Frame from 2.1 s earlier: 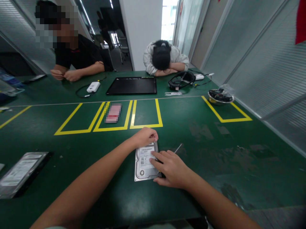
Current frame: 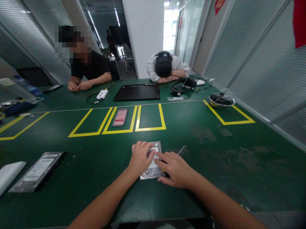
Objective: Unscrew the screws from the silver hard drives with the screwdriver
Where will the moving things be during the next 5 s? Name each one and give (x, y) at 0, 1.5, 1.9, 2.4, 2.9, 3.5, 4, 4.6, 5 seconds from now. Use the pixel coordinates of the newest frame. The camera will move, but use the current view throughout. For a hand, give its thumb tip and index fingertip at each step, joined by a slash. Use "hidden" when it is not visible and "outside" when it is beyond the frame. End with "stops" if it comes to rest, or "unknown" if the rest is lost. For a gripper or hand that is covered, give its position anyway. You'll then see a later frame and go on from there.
black and yellow screwdriver: (172, 161) (180, 157) (180, 155) (180, 155) (180, 155) (180, 155) (182, 148) (184, 126) (172, 121)
left hand: (154, 151)/(154, 148) (163, 171)/(164, 152) (162, 158)/(162, 147) (163, 147)/(159, 142) (163, 148)/(161, 143) (164, 148)/(160, 142) (162, 152)/(160, 143) stops
right hand: (160, 181)/(154, 161) (173, 156)/(170, 156) (173, 155)/(170, 156) (172, 155)/(170, 156) (172, 155)/(171, 156) (172, 156)/(170, 157) (178, 150)/(176, 141) (179, 126)/(182, 119) (169, 124)/(171, 112)

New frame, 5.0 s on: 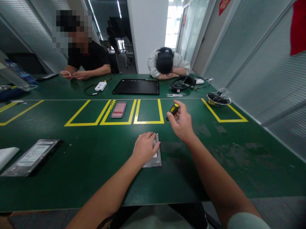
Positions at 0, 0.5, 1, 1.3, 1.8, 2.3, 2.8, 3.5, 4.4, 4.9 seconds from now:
black and yellow screwdriver: (172, 112) (163, 118) (163, 118) (162, 119) (163, 118) (160, 120) (159, 123) stops
right hand: (168, 114)/(172, 103) (161, 119)/(162, 109) (161, 120)/(162, 110) (160, 120)/(161, 111) (159, 118)/(162, 111) (159, 117)/(158, 113) (160, 119)/(156, 116) (161, 117)/(158, 116) (158, 116)/(159, 117) (157, 116)/(157, 114)

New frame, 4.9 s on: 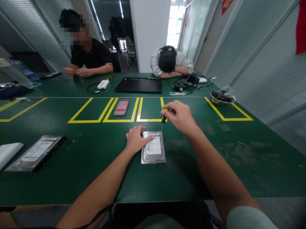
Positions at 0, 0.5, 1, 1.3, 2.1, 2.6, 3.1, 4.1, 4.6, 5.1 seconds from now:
left hand: (153, 136)/(146, 130) (160, 133)/(160, 130) stops
right hand: (162, 112)/(162, 110) (163, 112)/(162, 111) (165, 112)/(162, 109) (164, 112)/(162, 110) (163, 113)/(161, 110) (169, 114)/(164, 110) (168, 114)/(162, 111) (166, 112)/(160, 111) (165, 112)/(162, 111) (163, 113)/(164, 112)

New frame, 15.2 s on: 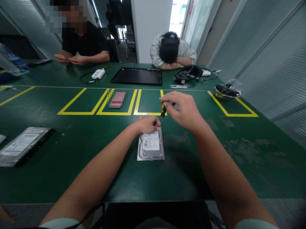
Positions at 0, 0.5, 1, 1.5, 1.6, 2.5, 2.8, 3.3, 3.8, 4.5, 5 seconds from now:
black and yellow screwdriver: (163, 111) (163, 112) (163, 112) (163, 112) (163, 112) (163, 111) (165, 109) (172, 109) (173, 125) (174, 132) (174, 132)
left hand: (158, 129)/(158, 126) (158, 129)/(158, 126) (159, 129)/(158, 127) (158, 129)/(158, 127) (158, 129)/(159, 126) (158, 129)/(157, 123) (157, 127)/(150, 116) (149, 135)/(139, 123) (152, 139)/(141, 123) stops
right hand: (166, 104)/(159, 103) (163, 105)/(161, 105) (164, 104)/(161, 102) (166, 104)/(161, 103) (166, 104)/(160, 103) (164, 108)/(160, 100) (167, 106)/(164, 97) (173, 110)/(169, 110) (173, 121)/(168, 120) (182, 139)/(187, 139) (240, 137)/(235, 141)

